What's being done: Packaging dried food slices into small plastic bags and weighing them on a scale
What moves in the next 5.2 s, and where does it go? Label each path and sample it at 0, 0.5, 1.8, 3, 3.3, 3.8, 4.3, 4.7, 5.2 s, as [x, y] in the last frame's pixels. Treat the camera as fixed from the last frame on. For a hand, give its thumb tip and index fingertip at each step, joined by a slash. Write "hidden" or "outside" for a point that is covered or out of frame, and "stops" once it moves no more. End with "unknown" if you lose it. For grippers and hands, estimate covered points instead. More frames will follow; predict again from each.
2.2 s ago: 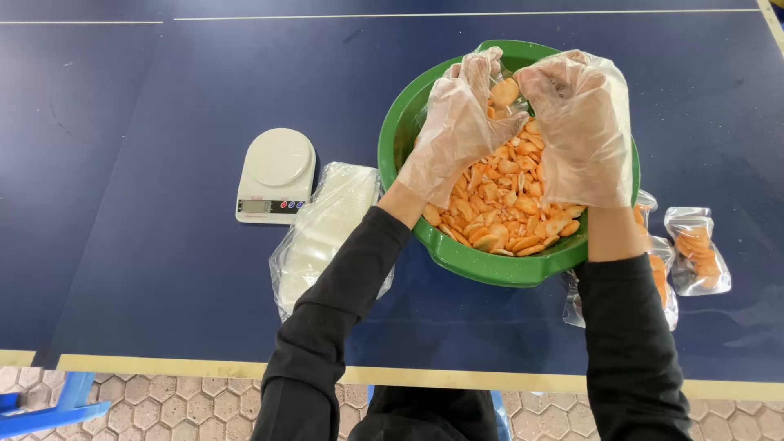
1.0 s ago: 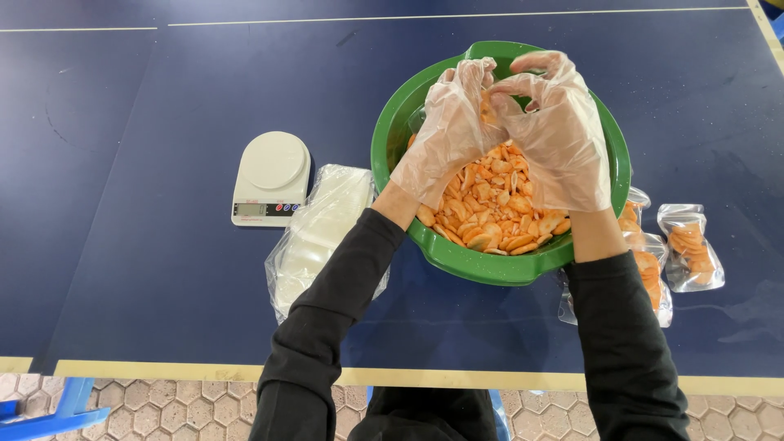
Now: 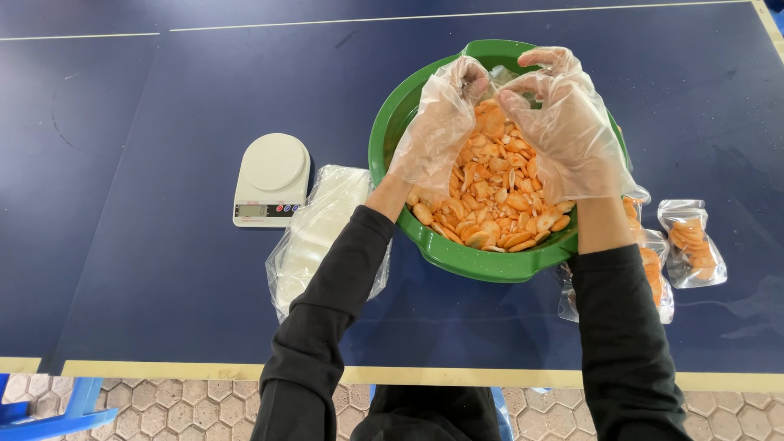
clear plastic bag of orange slices: [490, 110] [486, 121] [472, 70] [487, 93] [491, 95] [491, 99] stops
round orange dried slice: hidden hidden hidden [550, 61] [532, 68] [503, 92] [497, 89] stops
left hand: [476, 84]/[476, 96] [474, 103]/[472, 103] [451, 58]/[455, 71] [447, 80]/[458, 87] [459, 74]/[469, 88] [468, 74]/[471, 90] [466, 72]/[473, 83] [456, 83]/[462, 91] [466, 76]/[468, 88]
right hand: [503, 95]/[507, 100] [482, 104]/[495, 124] [454, 174]/[454, 167] [567, 60]/[565, 60] [552, 59]/[551, 66] [522, 79]/[526, 68] [524, 77]/[510, 83] [520, 74]/[503, 85] [526, 72]/[509, 81]

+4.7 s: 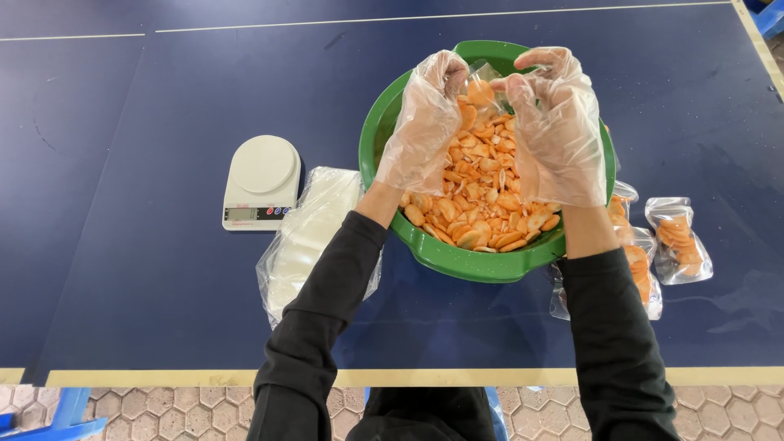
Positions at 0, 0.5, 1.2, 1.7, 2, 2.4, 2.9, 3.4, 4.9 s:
clear plastic bag of orange slices: [477, 102] [480, 103] [481, 107] [480, 111] [479, 111] [476, 117] stops
left hand: [448, 84]/[453, 91] [457, 76]/[459, 89] [468, 71]/[468, 89] [471, 72]/[466, 88] [470, 69]/[468, 87] [467, 75]/[466, 90] [454, 98]/[458, 99] [450, 99]/[452, 103] [459, 98]/[457, 101]
right hand: [510, 74]/[494, 85] [516, 73]/[500, 82] [539, 64]/[510, 86] [533, 76]/[523, 59] [545, 89]/[506, 83] [522, 86]/[498, 89] [508, 93]/[503, 85] [497, 95]/[495, 79] [495, 101]/[498, 69]

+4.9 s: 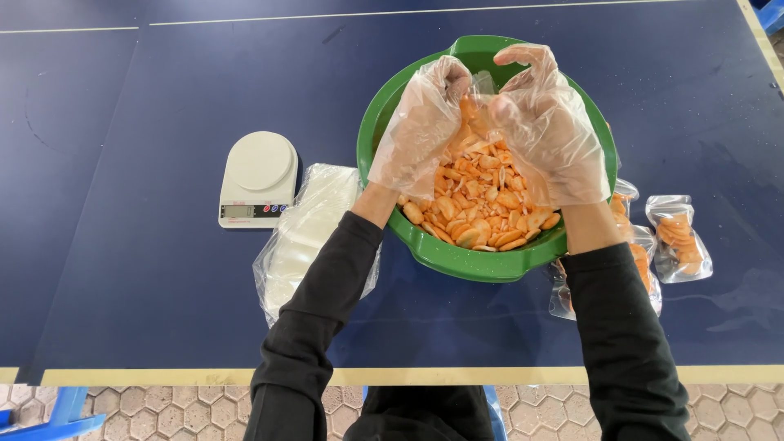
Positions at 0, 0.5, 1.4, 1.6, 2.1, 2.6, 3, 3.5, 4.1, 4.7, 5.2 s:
clear plastic bag of orange slices: [473, 118] [478, 112] [400, 67] [299, 67] [238, 153] [246, 160] [246, 160] [246, 160] [262, 164] [434, 104] [479, 126]
left hand: [457, 95]/[454, 98] [485, 79]/[480, 81] [368, 30]/[373, 30] [238, 28]/[246, 31] [201, 152]/[202, 154] [158, 160]/[177, 183] [135, 179]/[121, 203] [155, 161]/[161, 183] [221, 144]/[220, 156] [418, 48]/[417, 45] [494, 62]/[483, 82]
right hand: [494, 97]/[496, 65] [499, 80]/[494, 84] [545, 64]/[538, 41] [543, 61]/[538, 43] [527, 63]/[520, 49] [515, 62]/[509, 56] [515, 64]/[510, 61] [512, 66]/[508, 64] [516, 69]/[510, 65] [510, 82]/[504, 65] [491, 91]/[495, 98]

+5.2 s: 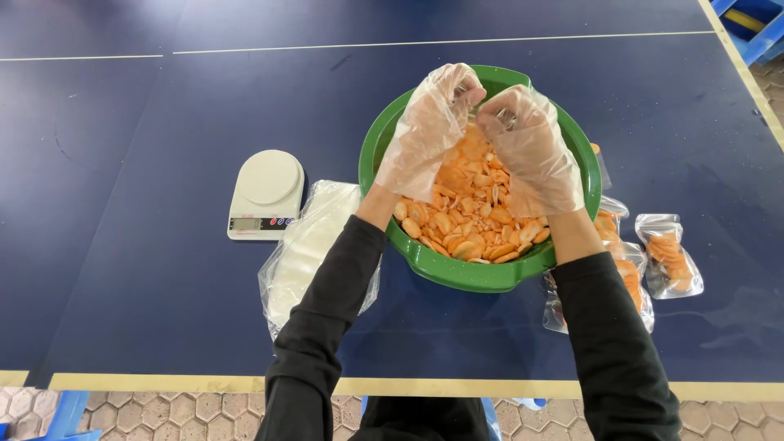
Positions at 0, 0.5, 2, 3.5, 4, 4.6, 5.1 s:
clear plastic bag of orange slices: [469, 145] [474, 109] [476, 124] [472, 115] [441, 83] [455, 86] [460, 89]
left hand: [482, 88]/[472, 105] [461, 100]/[471, 108] [469, 128]/[461, 120] [483, 142]/[459, 78] [448, 105]/[408, 63] [466, 114]/[423, 66] [467, 115]/[432, 67]
right hand: [479, 114]/[483, 120] [505, 95]/[503, 98] [491, 97]/[496, 84] [475, 112]/[478, 104] [477, 140]/[472, 136] [483, 158]/[477, 160] [442, 194]/[442, 185]

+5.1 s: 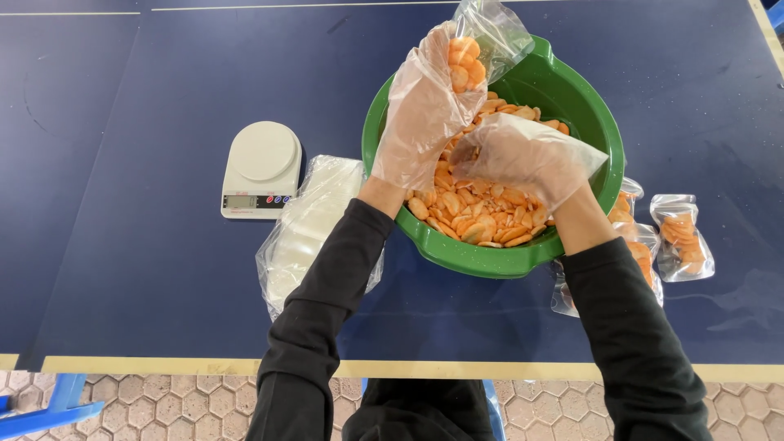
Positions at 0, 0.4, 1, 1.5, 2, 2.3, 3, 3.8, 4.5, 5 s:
clear plastic bag of orange slices: [477, 55] [480, 60] [492, 76] [492, 76] [492, 75] [491, 83] [494, 86] [479, 101] [489, 102] [485, 107]
round orange dried slice: hidden [494, 108] [550, 46] [527, 58] [508, 58] [507, 68] [509, 85] [479, 110] [492, 110] hidden
left hand: [482, 86]/[446, 29] [482, 95]/[442, 43] [485, 106]/[468, 54] [489, 104]/[468, 48] [491, 105]/[471, 49] [490, 111]/[476, 59] [503, 109]/[479, 63] [492, 107]/[475, 91] [527, 133]/[493, 83] [463, 88]/[467, 85]
right hand: [454, 174]/[453, 164] [509, 96]/[496, 97] [571, 41]/[571, 33] [547, 53]/[545, 51] [545, 49]/[527, 54] [536, 56]/[516, 62] [528, 60]/[510, 69] [483, 92]/[486, 89] [490, 91]/[496, 71] [515, 70]/[516, 52]

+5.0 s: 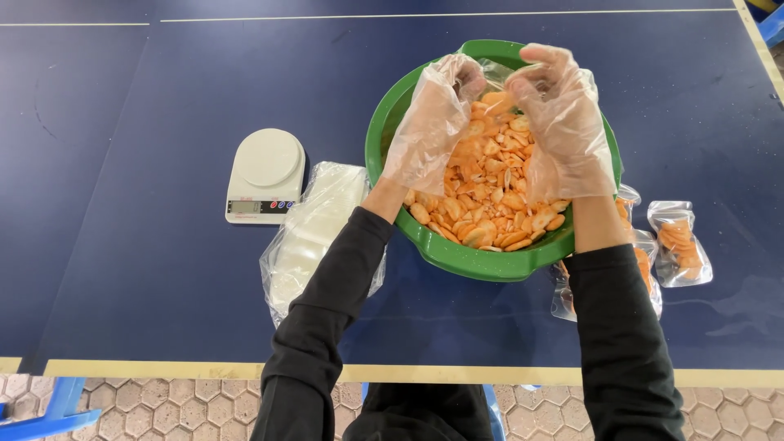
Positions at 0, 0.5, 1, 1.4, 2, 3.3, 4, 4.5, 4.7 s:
clear plastic bag of orange slices: [484, 116] [482, 126] [481, 125] [476, 127] [475, 130] [481, 96] stops
left hand: [463, 98]/[467, 95] [483, 90]/[482, 99] [496, 95]/[485, 106] [495, 92]/[488, 94] [487, 103]/[486, 107] [506, 98]/[470, 52] [505, 118]/[469, 48] [500, 114]/[459, 50] [496, 116]/[459, 51]
right hand: [512, 81]/[514, 64] [505, 90]/[497, 87] [510, 86]/[503, 80] [510, 83]/[505, 83] [505, 95]/[497, 90] [514, 87]/[505, 73] [517, 83]/[503, 79] [514, 89]/[497, 77] [512, 88]/[496, 84]

